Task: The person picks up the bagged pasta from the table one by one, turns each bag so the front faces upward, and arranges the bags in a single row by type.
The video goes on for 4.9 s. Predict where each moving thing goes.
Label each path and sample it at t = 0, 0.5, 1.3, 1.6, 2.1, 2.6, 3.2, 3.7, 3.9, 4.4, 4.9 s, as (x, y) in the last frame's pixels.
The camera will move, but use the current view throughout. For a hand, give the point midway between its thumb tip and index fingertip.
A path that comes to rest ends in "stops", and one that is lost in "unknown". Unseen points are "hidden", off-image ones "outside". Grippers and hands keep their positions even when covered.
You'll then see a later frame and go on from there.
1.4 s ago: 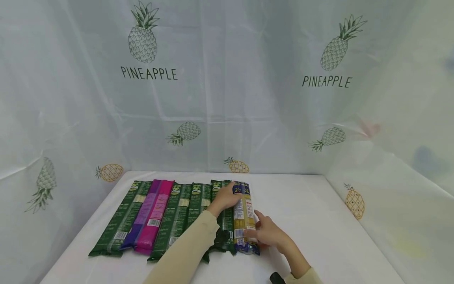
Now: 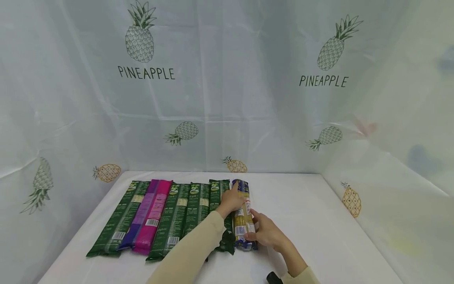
yellow and blue spaghetti bag: (243, 215) (241, 202) (240, 202) (242, 201) (243, 197) (240, 199) (238, 199) (242, 199) (240, 198) (238, 199) (236, 200)
left hand: (242, 192) (235, 177) (233, 179) (236, 177) (240, 177) (235, 177) (231, 178) (234, 175) (236, 174) (233, 177) (228, 176)
right hand: (249, 226) (250, 212) (246, 212) (247, 211) (245, 210) (246, 208) (245, 210) (246, 210) (245, 210) (242, 210) (247, 207)

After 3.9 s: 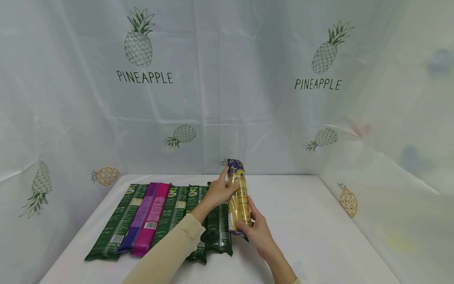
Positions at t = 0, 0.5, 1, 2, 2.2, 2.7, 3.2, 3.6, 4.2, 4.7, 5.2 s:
yellow and blue spaghetti bag: (238, 199) (236, 200) (234, 201) (242, 203) (246, 206) (268, 209) (285, 213) (287, 214) (289, 214) stops
left hand: (234, 176) (231, 179) (226, 178) (235, 182) (238, 184) (259, 191) (276, 201) (281, 205) (282, 204) stops
right hand: (243, 211) (240, 211) (245, 208) (250, 213) (254, 216) (278, 220) (297, 224) (299, 225) (299, 225) (303, 222) (303, 221)

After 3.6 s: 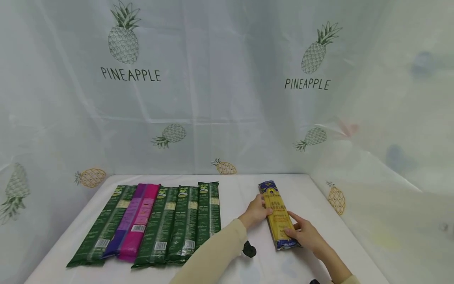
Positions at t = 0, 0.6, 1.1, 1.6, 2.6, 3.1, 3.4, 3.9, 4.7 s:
left hand: (271, 205) (273, 203) (275, 203) (275, 202) (267, 203) (230, 190) (192, 181) (147, 180) (127, 194)
right hand: (289, 224) (289, 224) (293, 222) (293, 220) (292, 215) (272, 215) (245, 214) (198, 217) (143, 232)

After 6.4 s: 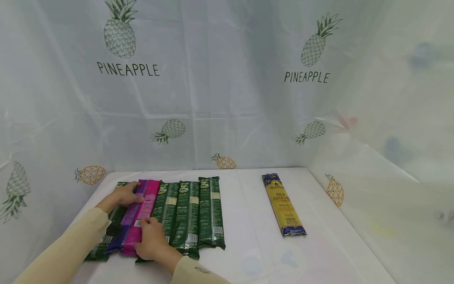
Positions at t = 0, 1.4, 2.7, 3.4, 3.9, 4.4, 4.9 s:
pink and purple spaghetti bag: (138, 215) (166, 192) (212, 204) (213, 201) (214, 201) (214, 199) (216, 198)
left hand: (138, 194) (161, 165) (204, 176) (213, 176) stops
right hand: (134, 235) (171, 206) (218, 212) (218, 211) (218, 209) (221, 204) (221, 204)

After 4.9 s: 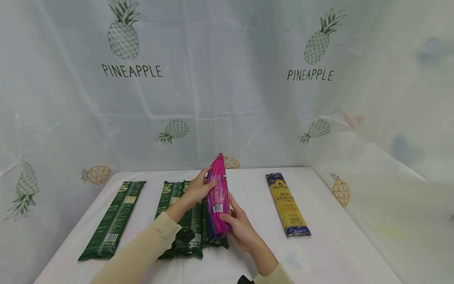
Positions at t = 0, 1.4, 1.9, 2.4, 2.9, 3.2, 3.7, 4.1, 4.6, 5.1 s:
pink and purple spaghetti bag: (218, 197) (217, 196) (216, 198) (217, 197) (218, 197) (218, 197) (216, 198) (218, 201) (227, 201) (246, 203)
left hand: (214, 175) (214, 173) (212, 175) (213, 174) (213, 173) (213, 174) (209, 174) (209, 176) (218, 178) (235, 183)
right hand: (224, 204) (222, 201) (224, 204) (223, 203) (223, 203) (221, 205) (226, 202) (227, 207) (236, 207) (256, 209)

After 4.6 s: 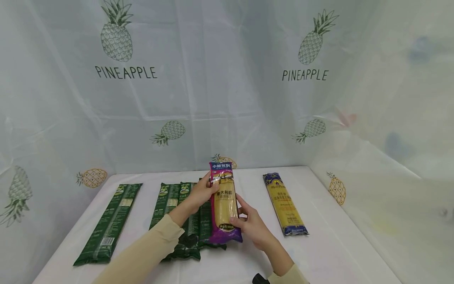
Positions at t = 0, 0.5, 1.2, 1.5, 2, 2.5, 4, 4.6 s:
pink and purple spaghetti bag: (224, 202) (243, 203) (260, 206) stops
left hand: (215, 179) (232, 184) (249, 189) (250, 191) (252, 191) (254, 190) (244, 195) (207, 185)
right hand: (233, 208) (253, 209) (270, 212) (270, 213) (272, 213) (274, 214) (274, 214) (236, 217)

